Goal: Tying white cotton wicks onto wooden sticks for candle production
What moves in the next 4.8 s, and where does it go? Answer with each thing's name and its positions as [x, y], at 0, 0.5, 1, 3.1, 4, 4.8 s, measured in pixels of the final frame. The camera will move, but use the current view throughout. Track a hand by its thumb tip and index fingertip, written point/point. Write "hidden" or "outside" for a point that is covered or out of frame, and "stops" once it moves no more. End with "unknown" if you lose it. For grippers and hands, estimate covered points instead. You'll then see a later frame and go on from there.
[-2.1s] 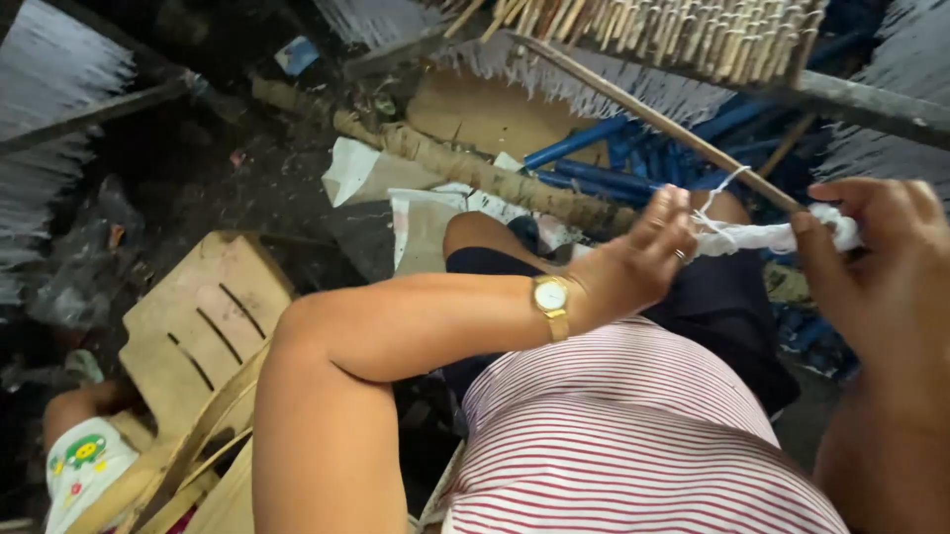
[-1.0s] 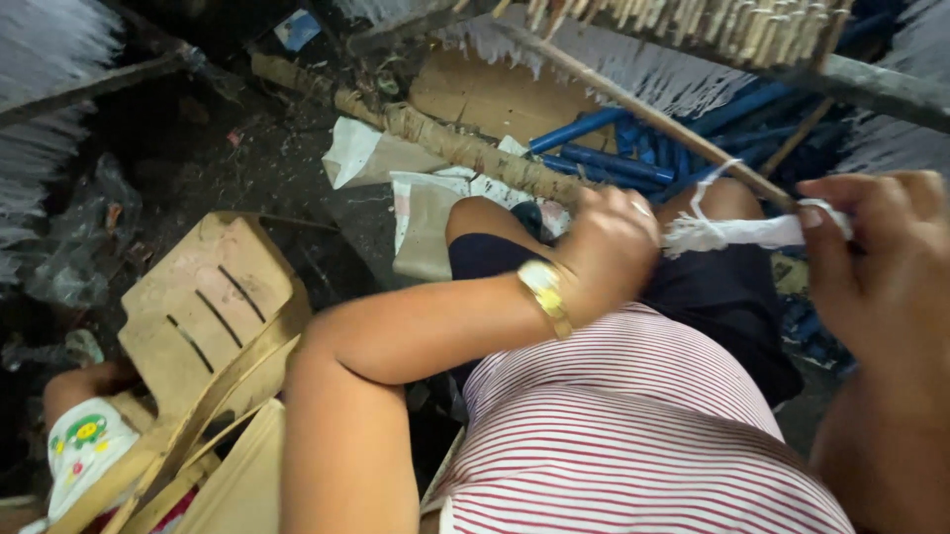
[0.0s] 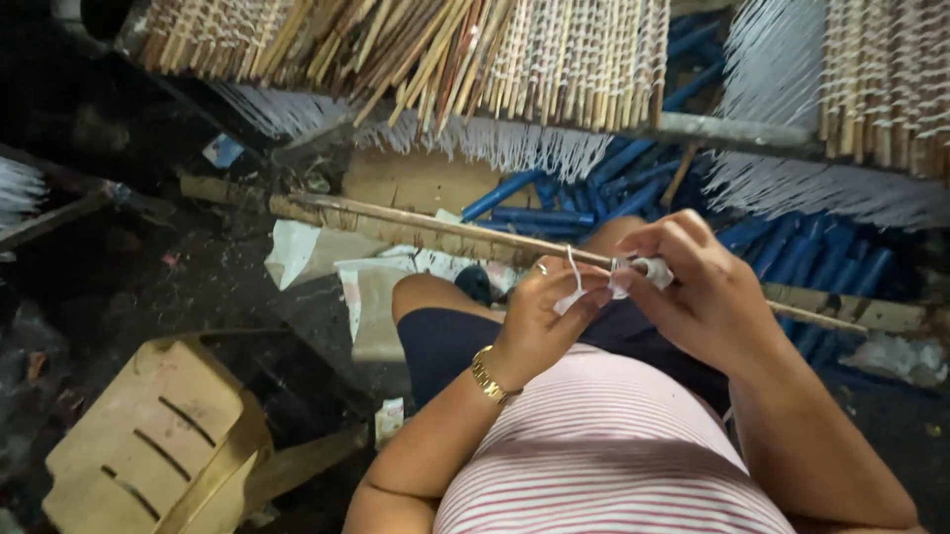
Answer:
long wooden stick: [576, 255] [594, 242] [592, 233] outside [752, 233] [695, 210]
bundle of white cotton wicks: [623, 277] [634, 269] [626, 262] hidden [764, 266] [731, 244]
left hand: [603, 293]/[609, 279] [613, 276]/[620, 270] [587, 253]/[588, 256] unknown
right hand: [624, 272]/[626, 249] [644, 256]/[643, 243] [646, 251]/[635, 229] outside [770, 253]/[787, 241] [758, 230]/[742, 210]

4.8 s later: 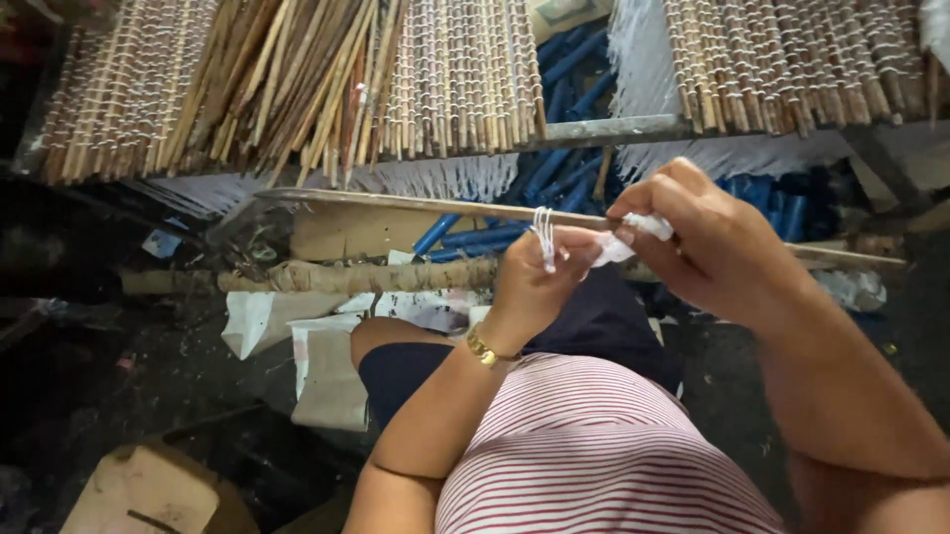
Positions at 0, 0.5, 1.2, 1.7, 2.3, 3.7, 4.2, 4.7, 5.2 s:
long wooden stick: [579, 221] [553, 218] [550, 214] [546, 210] [541, 205] [711, 82] [591, 208] [599, 244] [766, 259]
bundle of white cotton wicks: [620, 242] [582, 259] [585, 253] [574, 256] [565, 251] [677, 188] [588, 247] [659, 273] [783, 319]
left hand: [593, 246]/[600, 241] [554, 237]/[567, 233] [500, 233]/[495, 227] [500, 228]/[487, 220] [464, 213]/[487, 218] [417, 244]/[441, 248] [503, 203]/[528, 192] [647, 283]/[651, 275] [711, 302]/[713, 294]
right hand: [631, 227]/[619, 212] [598, 231]/[596, 209] [597, 231]/[580, 206] [590, 228]/[569, 205] [578, 222]/[560, 197] [737, 96]/[731, 73] [631, 221]/[629, 204] [668, 270]/[681, 241] [800, 311]/[824, 292]

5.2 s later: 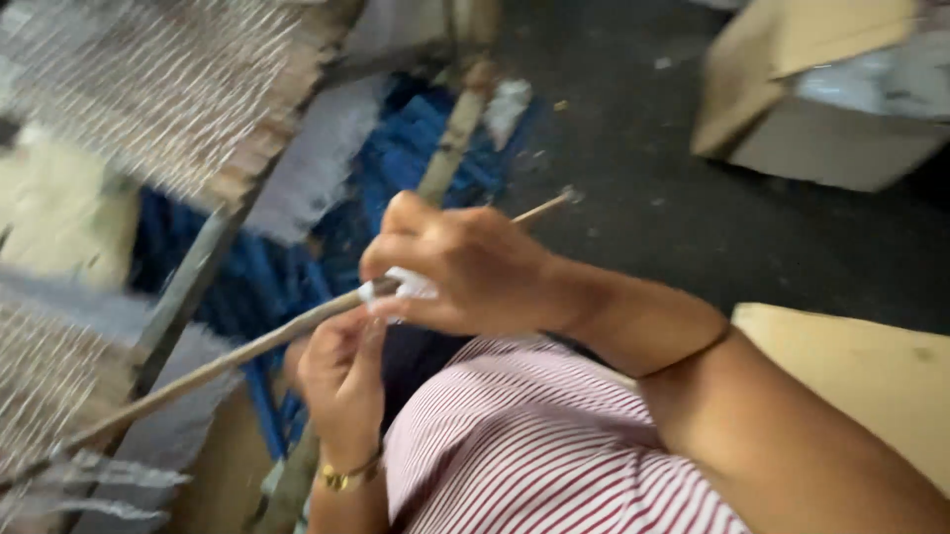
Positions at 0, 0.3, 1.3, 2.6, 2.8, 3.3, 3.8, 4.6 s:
long wooden stick: [304, 322] [360, 288] [404, 245] [411, 237] [399, 254] [264, 306] [155, 384] [89, 471]
bundle of white cotton wicks: [404, 291] [410, 288] hidden hidden hidden [409, 285] [345, 297] [259, 356]
left hand: [376, 321]/[376, 309] [373, 300]/[373, 287] [364, 268]/[390, 269] [340, 315]/[336, 315] [331, 301]/[326, 287] [330, 293]/[344, 298] [347, 307]/[341, 299] [270, 354]/[262, 347]
right hand: [371, 313]/[371, 278] [410, 281]/[412, 252] [444, 251]/[430, 211] [440, 235]/[428, 215] [425, 285]/[425, 230] [392, 268]/[394, 251] [302, 303]/[305, 275] [193, 334]/[197, 333]

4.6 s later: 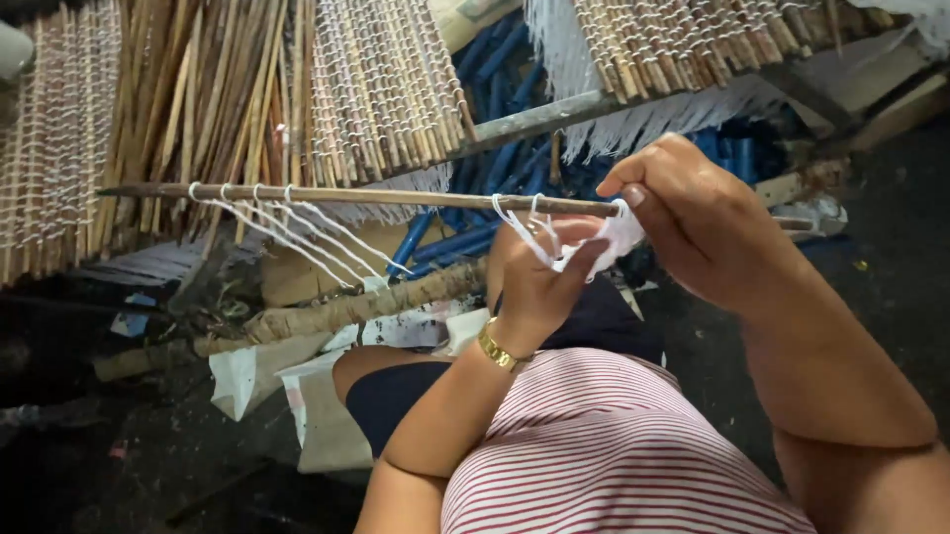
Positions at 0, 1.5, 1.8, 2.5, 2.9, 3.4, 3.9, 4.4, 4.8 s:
long wooden stick: [475, 202] [452, 213] [452, 205] [444, 217] [429, 211] [416, 206] [487, 177] [511, 70] [492, 208]
bundle of white cotton wicks: [612, 237] [538, 260] [539, 246] [522, 254] [518, 255] [510, 252] [535, 222] [614, 181] [520, 239]
left hand: [600, 240]/[596, 230] [459, 231]/[465, 227] [399, 236]/[415, 233] [442, 240]/[430, 239] [453, 238]/[431, 229] [392, 221]/[405, 247] [319, 234]/[339, 253] [389, 272]/[407, 275] [475, 218]/[499, 191]
right hand: [636, 189]/[610, 186] [558, 218]/[548, 195] [557, 217]/[543, 193] [546, 225]/[528, 200] [539, 223]/[521, 192] [514, 216]/[497, 192] [553, 178]/[543, 159] [615, 131]/[603, 118] [542, 211]/[523, 189]

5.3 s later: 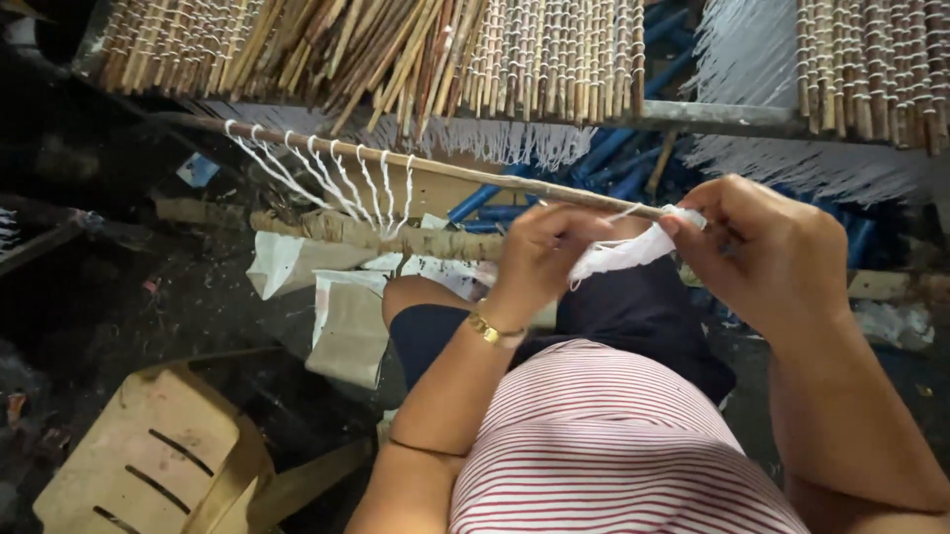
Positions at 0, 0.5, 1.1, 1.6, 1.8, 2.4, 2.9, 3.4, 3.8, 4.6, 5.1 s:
long wooden stick: [564, 194] [553, 196] [542, 190] [535, 185] [523, 187] [521, 185] [521, 180] [540, 184] [526, 179] [516, 172] [521, 172]
left hand: [601, 228]/[612, 231] [604, 225]/[617, 204] [638, 251]/[639, 235] [606, 229]/[617, 226] [574, 217]/[595, 225] [627, 247]/[602, 255] [631, 241]/[624, 227] [565, 233]/[573, 228] [576, 222]/[565, 215] [527, 197]/[534, 196] [518, 202]/[517, 210]
right hand: [671, 222]/[692, 211] [696, 222]/[659, 204] [649, 222]/[678, 222] [658, 221]/[678, 222] [658, 224]/[680, 219] [654, 220]/[680, 216] [669, 213]/[672, 210] [674, 214]/[685, 208] [671, 214]/[686, 199] [672, 202]/[685, 197] [676, 206]/[686, 198]

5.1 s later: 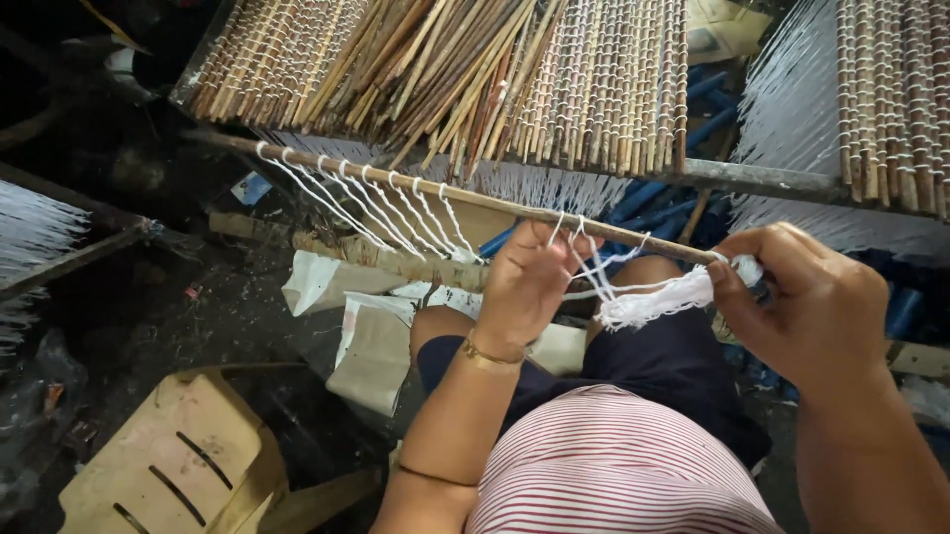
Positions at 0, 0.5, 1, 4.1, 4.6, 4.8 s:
long wooden stick: [564, 221] [545, 204] [549, 201] hidden hidden hidden
left hand: [562, 249]/[560, 256] [615, 242]/[609, 267] [557, 223]/[585, 252] [462, 196]/[470, 141] [440, 184]/[438, 133] [506, 225]/[513, 267]
right hand: [713, 264]/[723, 258] [696, 254]/[706, 251] [694, 250]/[707, 245] unknown

